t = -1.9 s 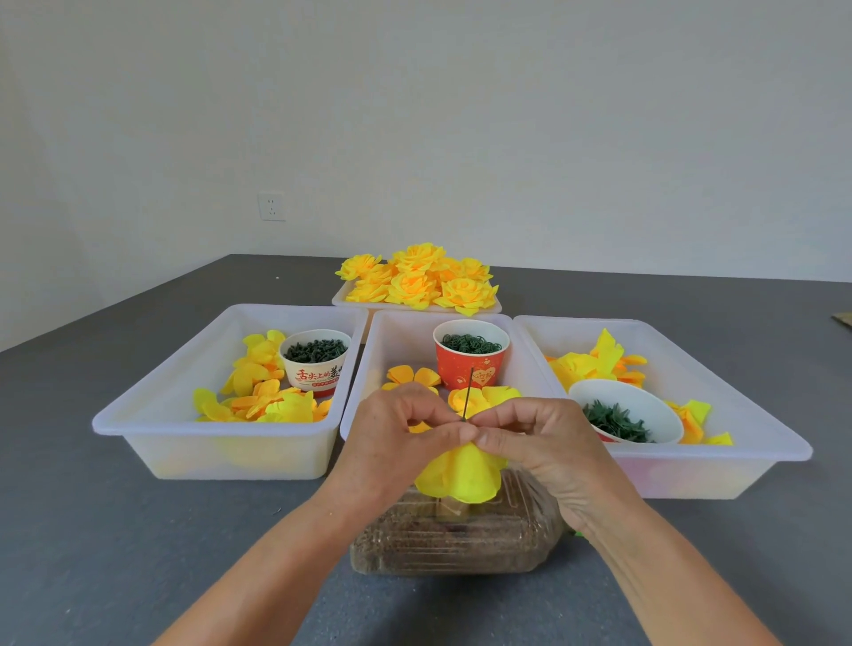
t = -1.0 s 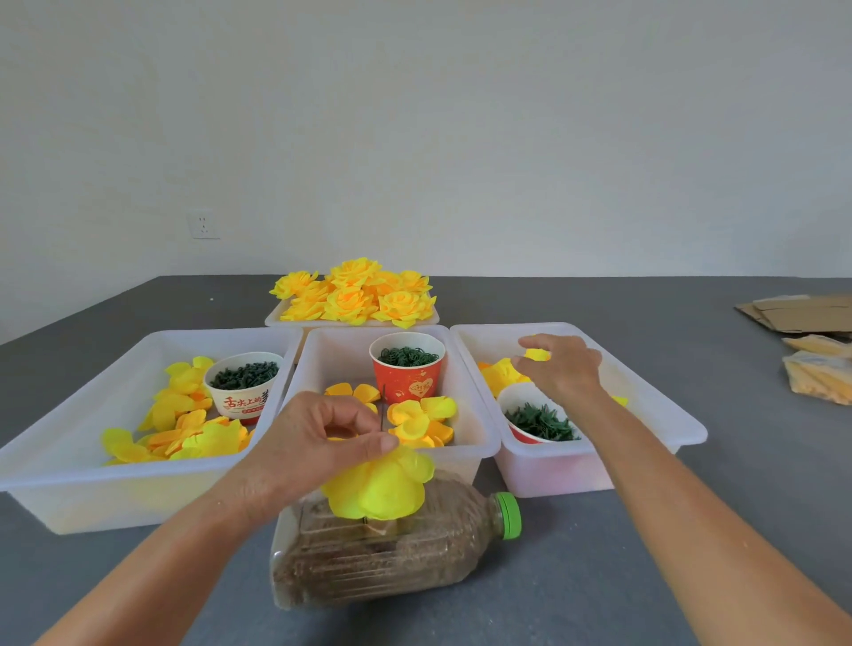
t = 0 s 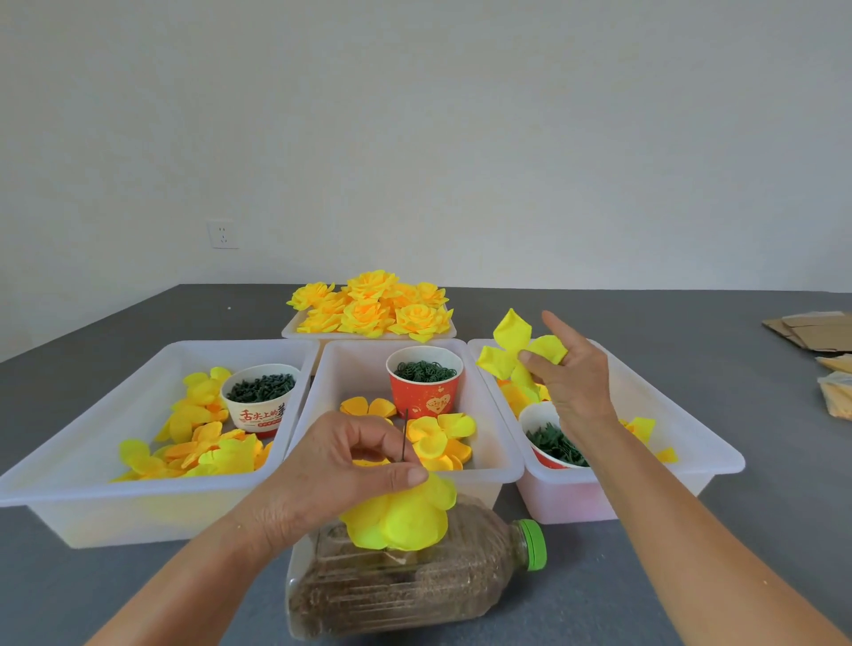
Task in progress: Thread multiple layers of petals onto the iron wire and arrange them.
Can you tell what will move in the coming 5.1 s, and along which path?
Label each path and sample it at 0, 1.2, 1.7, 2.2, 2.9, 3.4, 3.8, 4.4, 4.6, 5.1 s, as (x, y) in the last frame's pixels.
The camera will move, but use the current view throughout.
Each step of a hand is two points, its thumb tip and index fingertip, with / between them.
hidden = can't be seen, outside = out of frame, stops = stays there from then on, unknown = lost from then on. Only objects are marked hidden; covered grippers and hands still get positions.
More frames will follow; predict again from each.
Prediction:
yellow four-lobed fabric petal layer: (518, 353) (419, 378) (418, 371) (414, 362) (404, 397) (406, 405) (407, 411) (407, 421) (406, 426) (405, 431)
left hand: (427, 477)/(421, 473) (400, 390)/(397, 381) (412, 376)/(405, 366) (400, 350)/(399, 354) (407, 404)/(408, 399) (409, 403)/(406, 404) (410, 413)/(407, 411) (408, 420)/(407, 415) (407, 418)/(406, 415) (404, 425)/(408, 416)
right hand: (520, 355)/(543, 314) (422, 381)/(422, 356) (418, 370)/(421, 355) (417, 367)/(400, 352) (400, 394)/(393, 394) (401, 400)/(396, 399) (403, 408)/(398, 406) (401, 422)/(400, 416) (401, 424)/(397, 417) (400, 443)/(397, 419)

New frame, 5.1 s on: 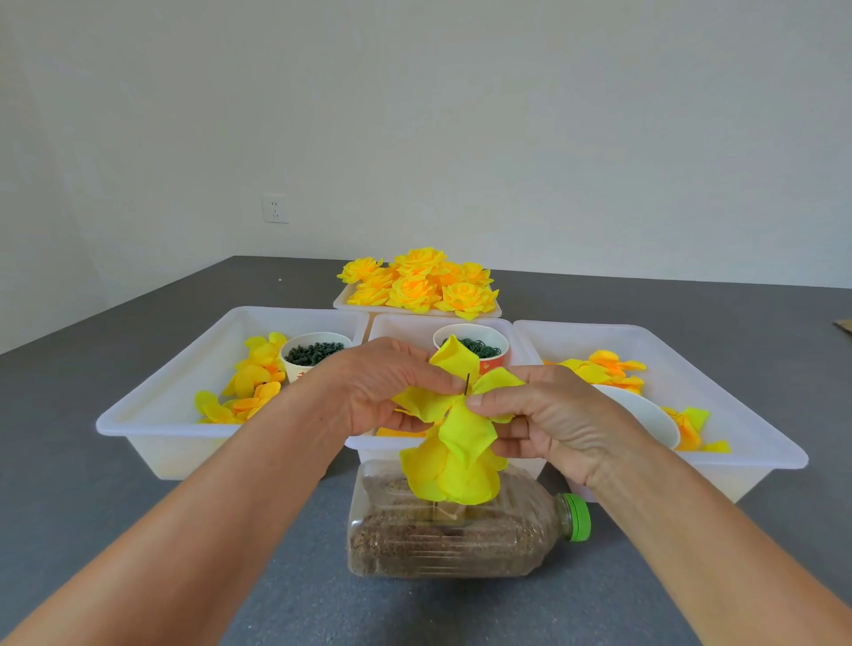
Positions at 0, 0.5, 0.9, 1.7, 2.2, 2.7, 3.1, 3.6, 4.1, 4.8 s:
yellow four-lobed fabric petal layer: (463, 397) (462, 406) (460, 413) (460, 420) (462, 429) (460, 432) (462, 433) (468, 451) (479, 457) (474, 454)
yellow four-lobed fabric petal layer: hidden hidden hidden hidden hidden hidden hidden (575, 373) (575, 373) (559, 365)
left hand: (462, 391)/(467, 383) (463, 406)/(468, 396) (461, 414)/(465, 398) (457, 422)/(463, 406) (451, 433)/(462, 409) (450, 440)/(462, 413) (453, 433)/(461, 391) (475, 448)/(467, 437) stops
right hand: (460, 407)/(456, 385) (457, 410)/(459, 398) (458, 418)/(464, 412) (458, 426)/(464, 421) (458, 438)/(464, 432) (456, 443)/(457, 435) (469, 432)/(474, 439) (473, 440)/(476, 454) (589, 369)/(584, 375) (575, 377)/(578, 376)

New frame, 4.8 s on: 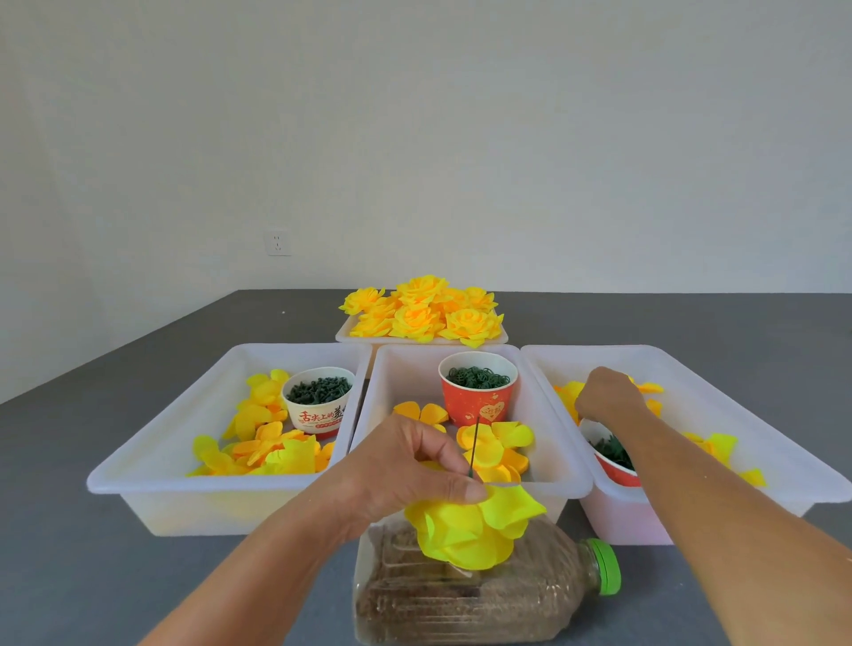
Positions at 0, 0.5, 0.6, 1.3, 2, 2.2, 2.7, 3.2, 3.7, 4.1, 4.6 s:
yellow four-lobed fabric petal layer: (572, 396) (600, 363) (599, 357) (521, 372) (500, 338) (497, 365) (488, 408) (484, 415) (487, 419) (486, 432) (481, 446)
left hand: (488, 497)/(481, 491) (486, 497)/(477, 493) (487, 500)/(479, 491) (457, 349)/(453, 368) (481, 329)/(480, 322) (478, 355)/(478, 342) (486, 402)/(479, 407) (478, 412)/(474, 417) (481, 415)/(473, 416) (483, 432)/(477, 425) (470, 433)/(465, 433)
right hand: (589, 404)/(593, 404) (602, 366)/(618, 358) (598, 364)/(606, 351) (522, 377)/(510, 364) (486, 335)/(483, 316) (484, 364)/(481, 349) (473, 395)/(470, 379) (475, 412)/(479, 398) (475, 412)/(482, 398) (474, 421)/(476, 407) (475, 437)/(477, 424)

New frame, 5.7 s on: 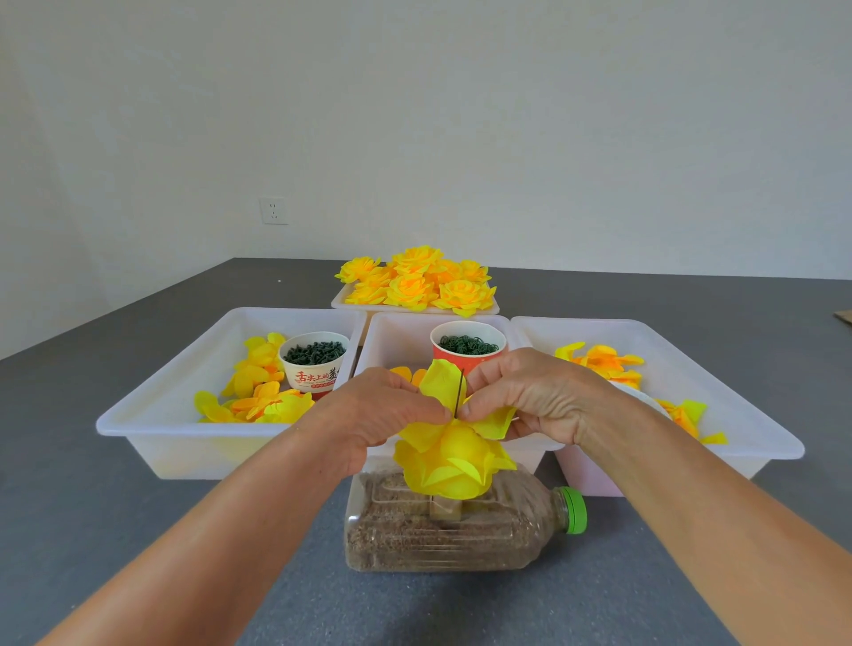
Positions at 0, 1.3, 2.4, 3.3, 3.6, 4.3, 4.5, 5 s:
yellow four-lobed fabric petal layer: (454, 413) (453, 437) (462, 445) (464, 445) (465, 445) (464, 443) (464, 440) (451, 437)
yellow four-lobed fabric petal layer: hidden (564, 361) (564, 361) (578, 362) (593, 349) (576, 319) (562, 331) (539, 321)
left hand: (452, 412)/(436, 405) (445, 421)/(455, 411) (468, 437)/(457, 437) (468, 436)/(459, 438) (468, 437)/(458, 437) (471, 433)/(458, 435) (466, 429)/(463, 429) (473, 331)/(468, 338)
right hand: (457, 421)/(447, 401) (462, 439)/(457, 415) (570, 349)/(564, 357) (580, 349)/(580, 331) (601, 333)/(605, 311) (587, 314)/(569, 313) (562, 330)/(565, 324) (539, 319)/(544, 309)

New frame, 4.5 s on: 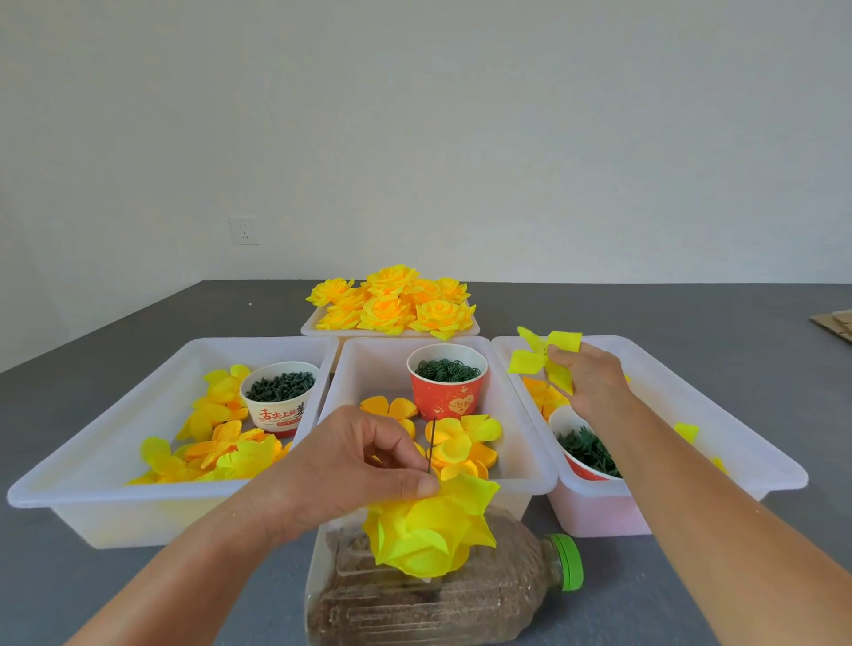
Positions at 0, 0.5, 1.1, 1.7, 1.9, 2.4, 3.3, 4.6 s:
yellow four-lobed fabric petal layer: (546, 356) (520, 349) (449, 371) (433, 382) (434, 395) (430, 405) (418, 446) (415, 474)
left hand: (441, 488)/(438, 486) (448, 363)/(444, 370) (435, 370)/(434, 350) (416, 384)/(422, 371) (428, 391)/(432, 389) (426, 400)/(425, 394) (419, 419)/(427, 409) (415, 453)/(418, 426)
right hand: (545, 353)/(548, 345) (520, 344)/(525, 333) (450, 359)/(442, 345) (440, 392)/(437, 371) (441, 402)/(440, 387) (438, 413)/(436, 390) (448, 431)/(428, 420) (428, 495)/(418, 469)

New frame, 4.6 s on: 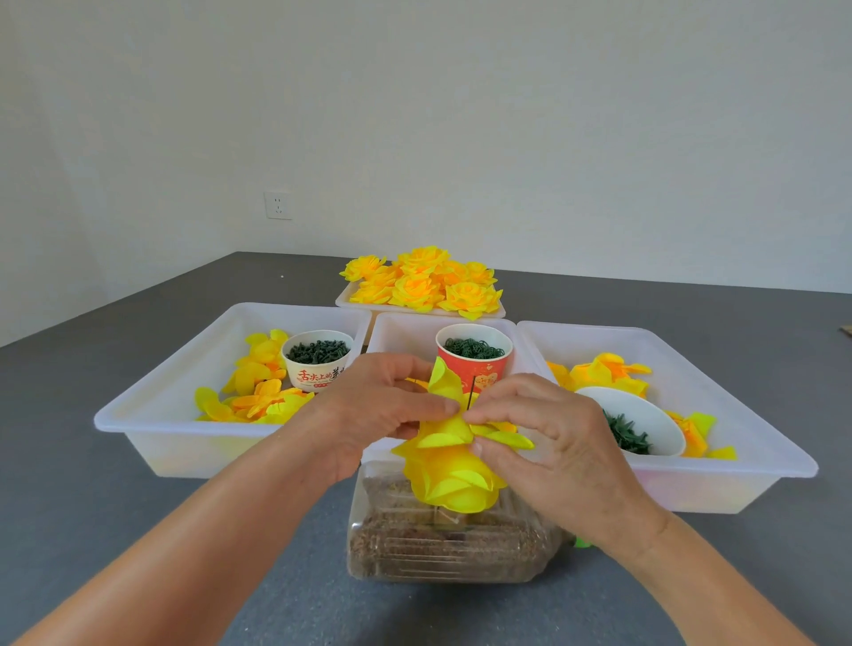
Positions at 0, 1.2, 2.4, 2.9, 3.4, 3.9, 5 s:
yellow four-lobed fabric petal layer: (463, 417) (462, 426) (463, 431) (463, 430) (462, 431) (463, 431) (462, 438)
left hand: (454, 409)/(456, 388) (454, 432)/(463, 406) stops
right hand: (467, 442)/(458, 419) (461, 425)/(464, 382) (467, 424)/(455, 385) (465, 426)/(454, 385) (467, 428)/(452, 385) (461, 435)/(448, 387) (464, 437)/(446, 387)

